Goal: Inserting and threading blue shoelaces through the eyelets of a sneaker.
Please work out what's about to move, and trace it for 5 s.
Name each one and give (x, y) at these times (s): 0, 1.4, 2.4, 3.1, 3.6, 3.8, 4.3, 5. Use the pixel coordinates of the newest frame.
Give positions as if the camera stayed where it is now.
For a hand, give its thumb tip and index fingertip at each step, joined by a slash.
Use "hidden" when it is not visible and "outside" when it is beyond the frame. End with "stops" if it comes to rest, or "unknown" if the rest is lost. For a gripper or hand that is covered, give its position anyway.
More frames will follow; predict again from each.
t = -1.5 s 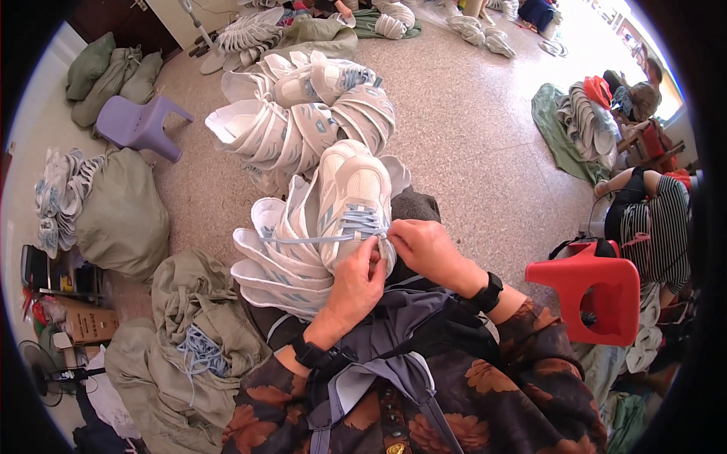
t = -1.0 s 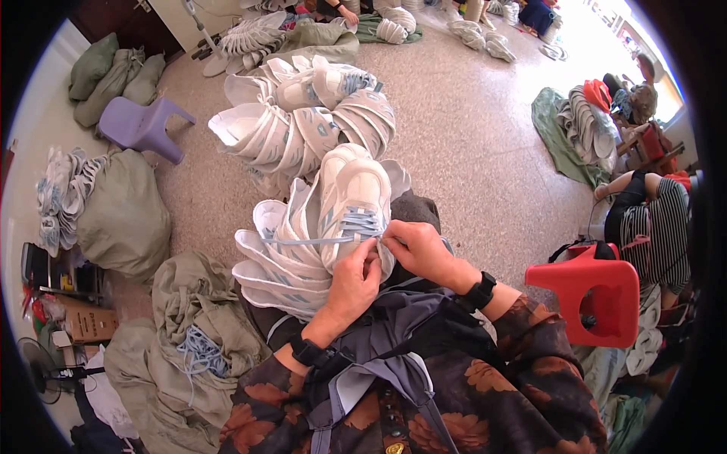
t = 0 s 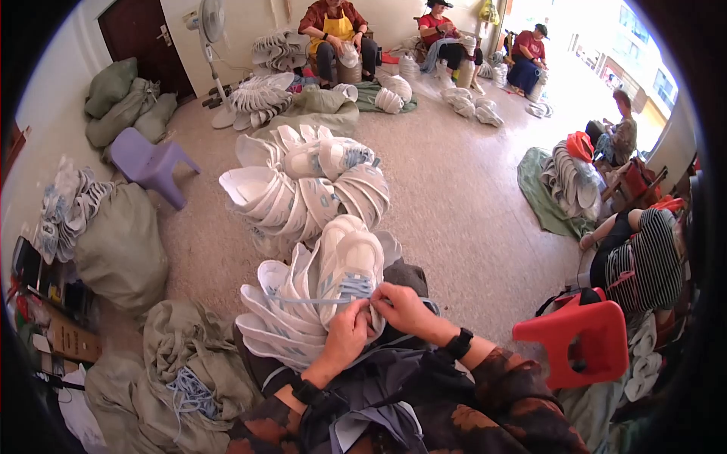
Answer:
left hand: (364, 310)/(370, 302) (357, 308)/(357, 300) (324, 299)/(329, 285) (321, 301)/(328, 292) (324, 292)/(327, 289) (328, 289)/(327, 289) (331, 283)/(332, 281) (344, 296)/(341, 288)
right hand: (375, 302)/(375, 297) (375, 323)/(388, 318) (376, 321)/(384, 305) (407, 255)/(394, 264) (456, 258)/(445, 261) (443, 269)/(435, 271) (429, 277)/(423, 271) (367, 306)/(359, 300)

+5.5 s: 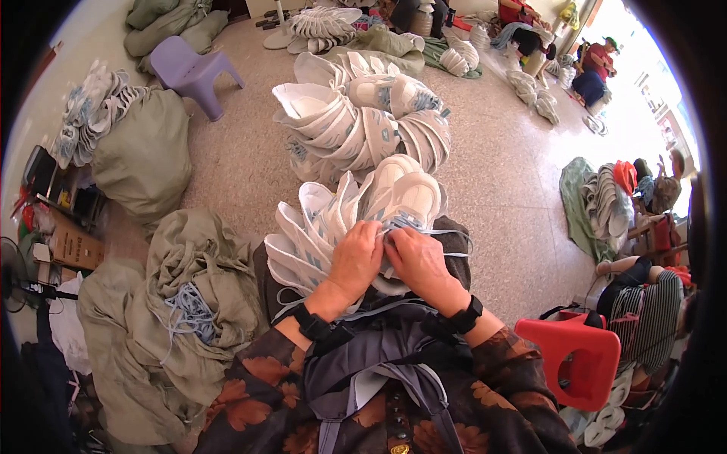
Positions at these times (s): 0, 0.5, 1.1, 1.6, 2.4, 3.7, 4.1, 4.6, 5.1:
left hand: (378, 237)/(378, 226) (381, 238)/(376, 237) (377, 227)/(380, 211) (382, 245)/(382, 218) (401, 258)/(409, 249) (224, 199)/(226, 196) (289, 219)/(284, 219) (372, 235)/(376, 233) (377, 231)/(377, 229)
right hand: (387, 245)/(395, 244) (451, 278)/(453, 281) (441, 262)/(441, 258) (453, 286)/(460, 291) (413, 310)/(424, 309) (522, 266)/(518, 286) (569, 250)/(564, 256) (465, 264)/(458, 263) (415, 248)/(410, 249)

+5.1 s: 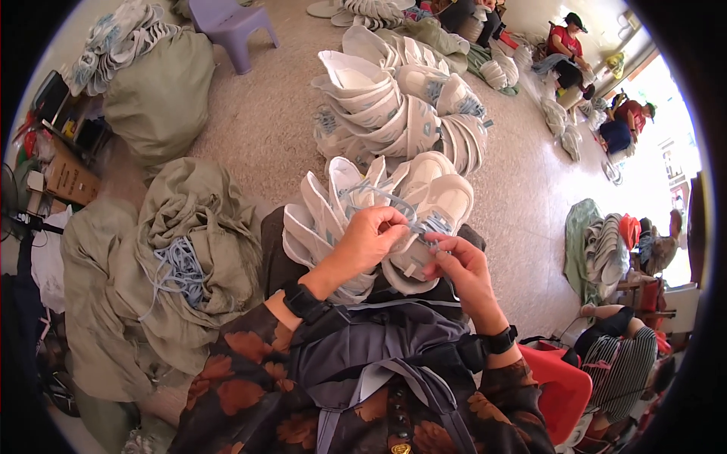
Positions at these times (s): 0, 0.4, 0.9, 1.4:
left hand: (405, 225)/(405, 221) (409, 227)/(407, 226) (406, 235)/(404, 233) (427, 278)/(431, 257)
right hand: (440, 250)/(435, 250) (453, 274)/(450, 276) (446, 268)/(446, 267) (445, 269)/(447, 267)

